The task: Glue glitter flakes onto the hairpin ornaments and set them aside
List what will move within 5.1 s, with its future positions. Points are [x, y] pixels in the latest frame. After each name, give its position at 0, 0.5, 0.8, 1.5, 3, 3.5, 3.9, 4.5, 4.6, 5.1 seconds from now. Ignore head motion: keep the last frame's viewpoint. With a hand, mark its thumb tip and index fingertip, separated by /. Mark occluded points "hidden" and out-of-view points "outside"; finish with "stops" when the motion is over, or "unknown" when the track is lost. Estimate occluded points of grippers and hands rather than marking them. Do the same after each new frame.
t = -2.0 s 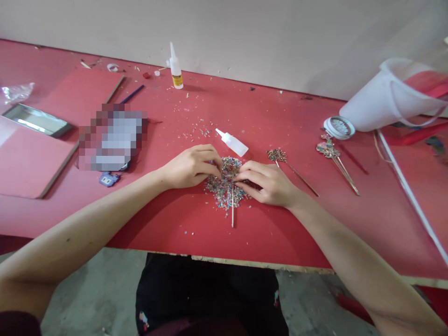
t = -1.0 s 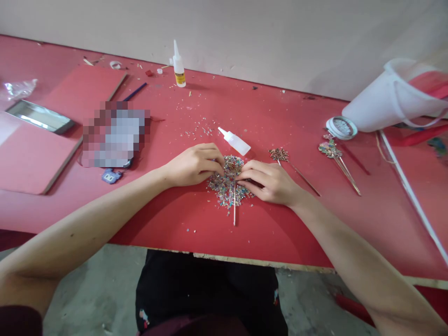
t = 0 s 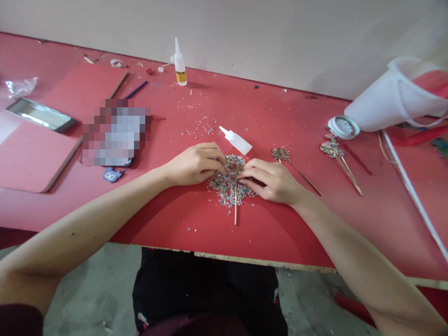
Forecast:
small metal tweezers: [249, 179] [248, 179] [251, 171] [251, 169] [254, 169] [253, 168] [253, 167] [260, 169] stops
left hand: [218, 166]/[225, 177] [218, 166]/[226, 177] [226, 176]/[232, 173] [227, 172]/[227, 172] [227, 167]/[222, 162] [228, 169]/[221, 166] [227, 168]/[224, 167] [219, 161]/[227, 165] stops
right hand: [244, 181]/[239, 179] [243, 180]/[239, 180] [245, 174]/[241, 174] [242, 172]/[241, 171] [245, 170]/[243, 168] [245, 169]/[243, 169] [245, 169]/[243, 169] [249, 170]/[249, 171] stops

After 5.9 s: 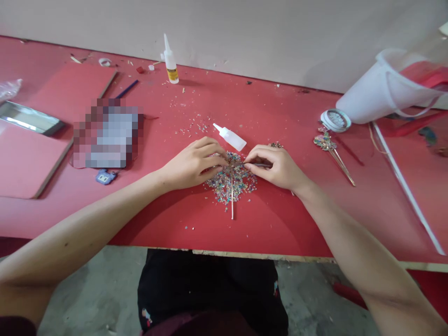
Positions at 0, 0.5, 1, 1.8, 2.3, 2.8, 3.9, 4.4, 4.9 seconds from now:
left hand: [222, 168]/[229, 167] [222, 176]/[233, 168] [223, 175]/[230, 172] [223, 174]/[231, 169] [223, 174]/[232, 168] [219, 164]/[227, 159] [208, 152]/[219, 154] [214, 156]/[223, 157] [217, 154]/[213, 155]

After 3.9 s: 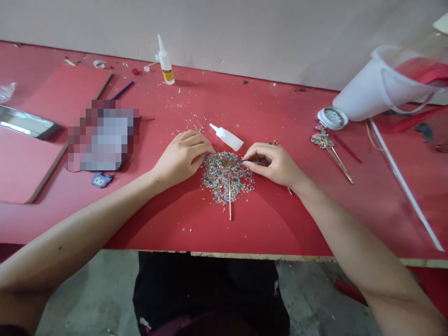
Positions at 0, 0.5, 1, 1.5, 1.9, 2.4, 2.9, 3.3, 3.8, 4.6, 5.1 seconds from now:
small metal tweezers: [253, 161] [252, 163] [245, 160] [246, 159] [244, 162] [244, 170] [253, 166] [250, 169] [251, 170] [245, 172] [245, 172]
left hand: [204, 152]/[215, 154] [210, 156]/[219, 157] [213, 154]/[209, 155] [219, 156]/[198, 172] [225, 143]/[207, 152] [221, 143]/[207, 154] [221, 143]/[206, 153] [227, 148]/[207, 156] [230, 157]/[206, 157] [227, 147]/[209, 154] [227, 146]/[208, 153]
right hand: [244, 164]/[245, 165] [244, 166]/[244, 166] [239, 161]/[238, 163] [239, 159]/[239, 162] [238, 163]/[237, 165] [238, 169]/[236, 170] [246, 165]/[245, 167] [243, 170]/[243, 171] [245, 169]/[245, 172] [238, 173]/[234, 171] [240, 172]/[236, 172]

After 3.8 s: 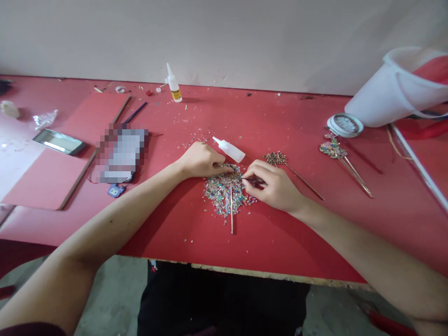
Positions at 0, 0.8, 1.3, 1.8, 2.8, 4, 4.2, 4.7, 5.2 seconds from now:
small metal tweezers: [253, 182] [247, 184] [247, 184] [245, 186] [245, 191] [238, 192] [239, 189] [239, 183] [234, 178]
left hand: [233, 168]/[210, 168] [229, 159]/[212, 165] [229, 158]/[212, 165] [229, 158]/[211, 165] [228, 158]/[212, 165] [228, 155]/[211, 164] [226, 154]/[210, 162] stops
right hand: [246, 181]/[247, 184] [240, 185]/[236, 183] [242, 184]/[238, 183] [240, 187]/[235, 185] [240, 192]/[235, 190] [232, 193]/[226, 191] [233, 190]/[228, 187] [232, 184]/[228, 183] [230, 179]/[225, 179]

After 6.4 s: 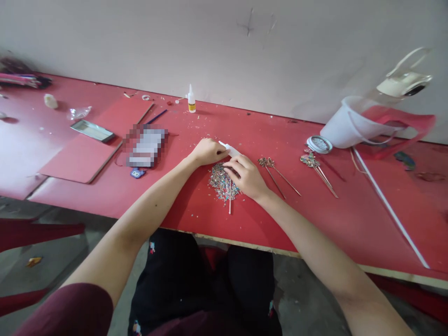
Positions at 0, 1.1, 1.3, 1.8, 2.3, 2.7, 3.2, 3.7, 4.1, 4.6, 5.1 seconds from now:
small metal tweezers: [232, 169] [242, 166] [241, 168] [240, 171] [239, 173] [242, 170] [242, 176] [242, 180] [246, 176] [247, 177] [245, 181]
right hand: [228, 169]/[223, 168] [237, 166]/[232, 165] [236, 169]/[231, 169] [236, 171]/[231, 170] [234, 173]/[230, 172] [237, 170]/[234, 169] [237, 176]/[231, 176] [237, 180]/[231, 180] [240, 176]/[235, 176] [240, 178]/[234, 180] [239, 182]/[234, 183]

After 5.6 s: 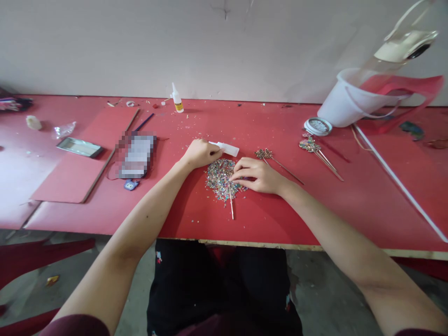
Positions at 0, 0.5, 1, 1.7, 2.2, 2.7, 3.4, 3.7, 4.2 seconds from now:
small metal tweezers: [242, 178] [243, 178] [243, 178] [248, 178] [249, 176] stops
right hand: [236, 181]/[231, 183] [237, 181]/[233, 183] [237, 183]/[232, 183] [241, 183]/[238, 185] [243, 182]/[239, 183] [245, 187]/[242, 188] stops

